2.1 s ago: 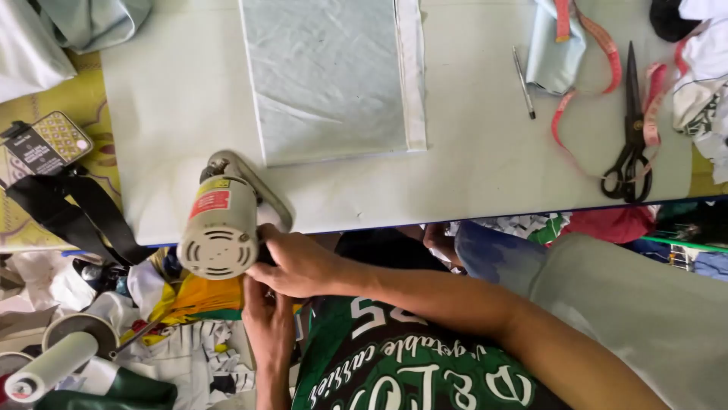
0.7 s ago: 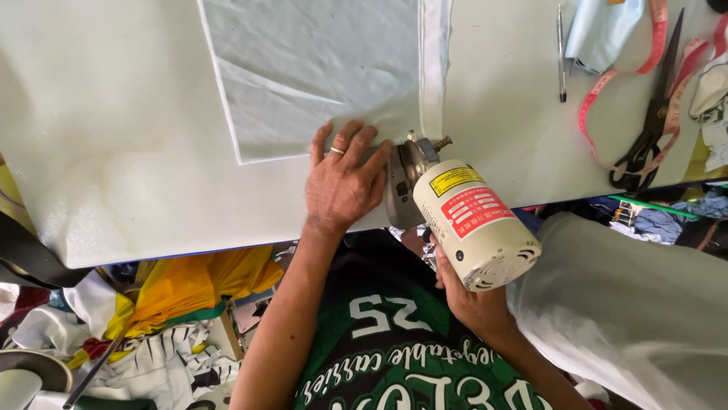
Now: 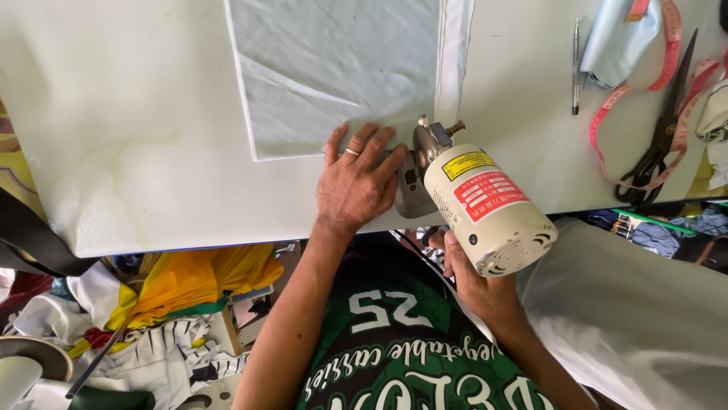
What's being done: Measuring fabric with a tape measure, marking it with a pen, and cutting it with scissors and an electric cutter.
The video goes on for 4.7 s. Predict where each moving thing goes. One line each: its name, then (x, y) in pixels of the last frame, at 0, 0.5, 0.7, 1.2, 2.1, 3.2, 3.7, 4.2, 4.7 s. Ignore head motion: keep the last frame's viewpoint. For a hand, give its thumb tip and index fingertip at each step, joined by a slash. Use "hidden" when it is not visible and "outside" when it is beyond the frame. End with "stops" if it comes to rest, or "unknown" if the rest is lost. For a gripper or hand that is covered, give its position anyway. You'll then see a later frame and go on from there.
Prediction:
electric fabric cutter: (473, 199) (477, 172) (474, 155) (464, 108) outside outside (416, 126) (408, 117) (405, 111)
plain pale blue folded fabric panel: (341, 74) (339, 67) (337, 63) (330, 53) (315, 38) (239, 103) (218, 103) (202, 115) (198, 114)
left hand: (392, 161)/(404, 150) (390, 162)/(404, 150) (389, 161)/(402, 152) (384, 165)/(400, 149) (382, 167)/(398, 149) (220, 180)/(217, 150) (252, 118)/(214, 103) (244, 121)/(206, 105) (242, 123)/(205, 109)
right hand: (448, 237)/(447, 262) (452, 212)/(460, 250) (448, 197)/(458, 238) (443, 148)/(446, 187) (408, 54)/(419, 85) (401, 49)/(411, 78) (423, 164)/(437, 171) (423, 172)/(406, 162) (424, 164)/(403, 155)

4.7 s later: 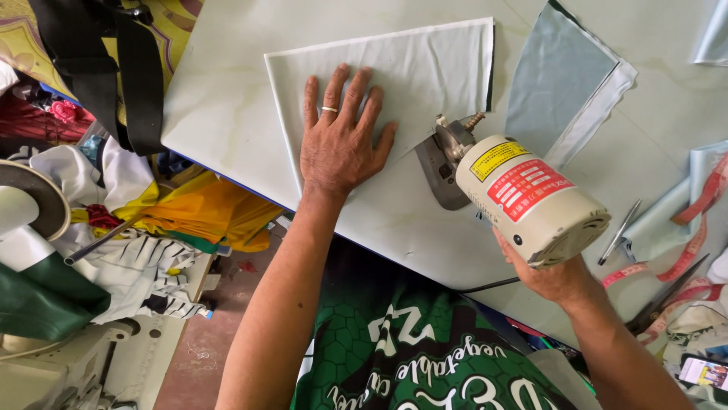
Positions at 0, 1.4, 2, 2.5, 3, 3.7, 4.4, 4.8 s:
electric fabric cutter: (515, 188) (485, 117) (479, 95) (478, 93) (477, 91) (465, 51) outside outside
plain pale blue folded fabric panel: (384, 97) (372, 104) (365, 101) (366, 102) (364, 102) (350, 104) (331, 87) (341, 103)
blue fabric offcut with white edge: (563, 85) (563, 85) (563, 85) (563, 85) (563, 85) (563, 85) (588, 118) (548, 162)
small pale blue fabric offcut: hidden hidden hidden hidden hidden hidden (501, 58) (493, 186)
left hand: (393, 119)/(375, 92) (392, 120)/(386, 75) (392, 121)/(385, 75) (393, 121)/(387, 75) (393, 120)/(387, 76) (393, 122)/(392, 76) (365, 115)/(365, 55) (385, 93)/(389, 50)
right hand: (501, 235)/(493, 219) (472, 184)/(461, 165) (457, 148)/(468, 153) (455, 143)/(457, 133) (446, 153)/(461, 172) (435, 115)/(430, 141) (493, 91)/(517, 54) (498, 222)/(508, 212)

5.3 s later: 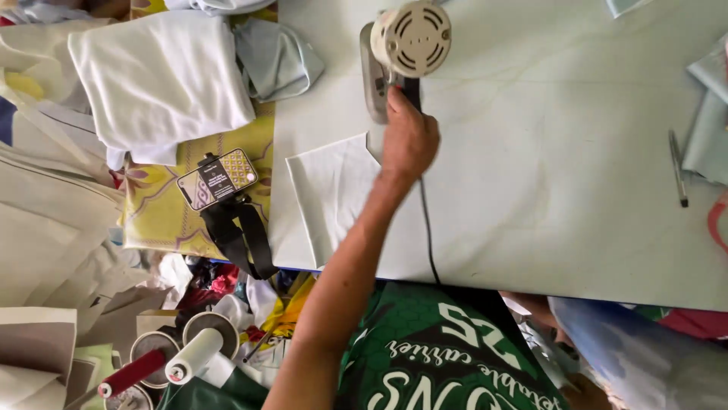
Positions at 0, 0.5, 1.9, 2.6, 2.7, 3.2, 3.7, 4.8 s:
electric fabric cutter: (403, 51) (359, 50) stops
plain pale blue folded fabric panel: (332, 191) (332, 191) (507, 166) (509, 167) (509, 165) (500, 161) stops
black tailor scissors: outside outside outside outside outside outside (602, 316) (573, 278)
pink tape measure: (717, 222) (717, 222) (717, 222) outside outside stops
left hand: (421, 120)/(398, 91) (312, 213)/(284, 214) (521, 194)/(512, 158) (529, 208)/(522, 169) (531, 205)/(525, 168) (546, 200)/(549, 194) (557, 204)/(552, 208) (565, 207)/(568, 209)
right hand: (563, 383)/(561, 378) outside outside outside outside (705, 335)/(726, 329) (595, 373)/(604, 365) (574, 328)/(584, 326)

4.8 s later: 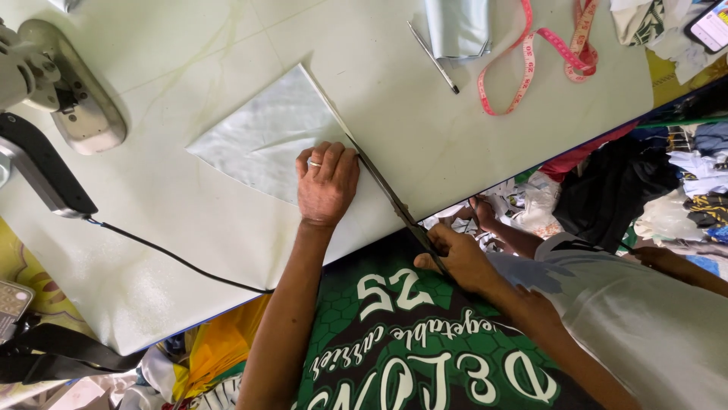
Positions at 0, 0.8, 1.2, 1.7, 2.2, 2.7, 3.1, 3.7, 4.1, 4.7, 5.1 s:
black tailor scissors: (400, 211) (394, 200) (395, 201) (393, 195) (392, 195) (381, 179) (380, 179) (380, 179) (366, 161) (363, 153) (380, 168)
left hand: (349, 154)/(352, 156) (350, 154)/(352, 157) (349, 155)/(351, 157) (348, 156)/(351, 159) (348, 156)/(351, 160) (348, 160)/(351, 163) (347, 160)/(349, 163) (346, 162)/(349, 164) (347, 162)/(349, 164) (343, 162)/(344, 162) (318, 130)/(319, 129)
right hand: (412, 261)/(426, 249) (398, 251)/(417, 241) (401, 248)/(422, 242) (393, 252)/(421, 239) (395, 249)/(424, 242) (382, 235)/(413, 228) (380, 234)/(410, 223) (377, 222)/(405, 219) (370, 216)/(400, 211) (361, 206)/(394, 205) (384, 222)/(410, 212)

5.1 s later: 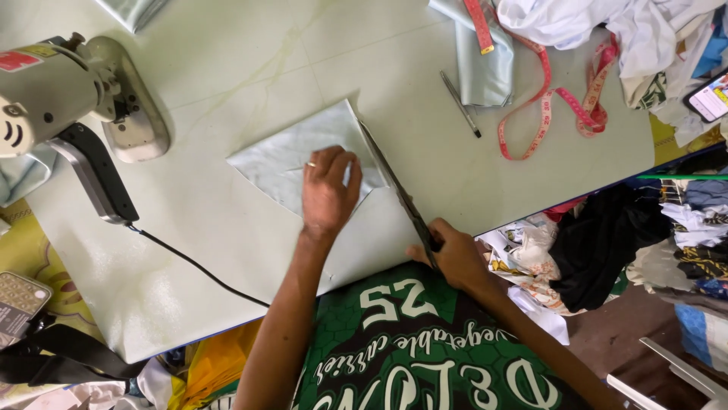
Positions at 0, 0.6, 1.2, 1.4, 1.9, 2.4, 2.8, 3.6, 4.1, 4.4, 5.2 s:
electric fabric cutter: (63, 97) (63, 97) (63, 97) (63, 97) (63, 97) (63, 97) (63, 97) (63, 97) (40, 202) stops
plain pale blue folded fabric panel: (305, 157) (317, 162) (315, 158) (315, 158) (315, 159) (313, 157) (302, 165) (317, 187) (343, 162) (344, 169) (308, 196)
black tailor scissors: (405, 199) (405, 192) (389, 173) (386, 165) (386, 167) (383, 169) (420, 139) (469, 113) stops
left hand: (353, 159)/(355, 159) (327, 120)/(327, 120) (329, 120)/(332, 108) (328, 121)/(331, 107) (329, 119)/(330, 107) (328, 118)/(329, 106) (315, 123)/(316, 110) (158, 204)/(110, 203) (119, 289)/(67, 285) (234, 244)/(241, 245) (323, 229)/(319, 210)
right hand: (405, 250)/(428, 243) (406, 257)/(432, 247) (386, 233)/(414, 227) (381, 226)/(411, 222) (380, 225)/(410, 225) (376, 224)/(403, 227) (412, 184)/(438, 185) (358, 172)/(367, 142) (388, 190)/(396, 166) (425, 149)/(427, 135) outside

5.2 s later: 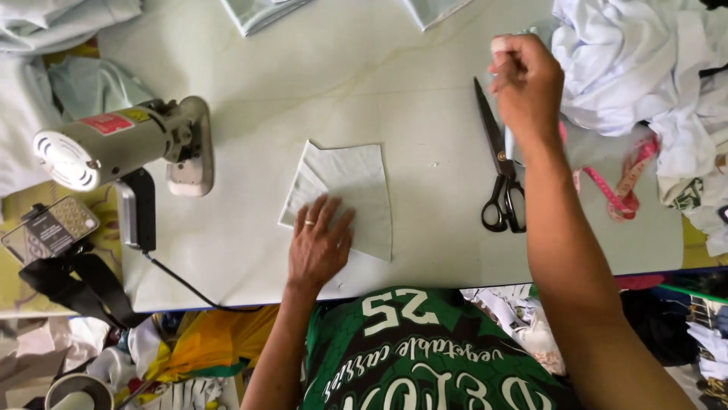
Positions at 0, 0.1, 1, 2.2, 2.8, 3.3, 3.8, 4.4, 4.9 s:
pink tape measure: (586, 173) (583, 174) (549, 184) (554, 180) (564, 171) stops
pale blue fabric with printed lettering: (514, 125) (514, 125) (514, 125) (514, 125) (514, 125) (527, 81) (437, 76) (368, 91) (370, 92)
left hand: (349, 229)/(350, 211) (350, 224)/(346, 203) (368, 192)/(355, 179) (374, 179)/(358, 165) (374, 81)/(367, 69) (375, 123)/(374, 115) (355, 87)/(364, 83) (387, 126)/(373, 116) (366, 113)/(360, 112)
right hand: (503, 55)/(494, 49) (456, 91)/(453, 89) (413, 248)/(412, 248) (415, 242)/(413, 234) (374, 206)/(388, 185) (530, 115)/(554, 104) (372, 111)/(376, 97) (409, 161)/(410, 163) (369, 200)/(374, 190)

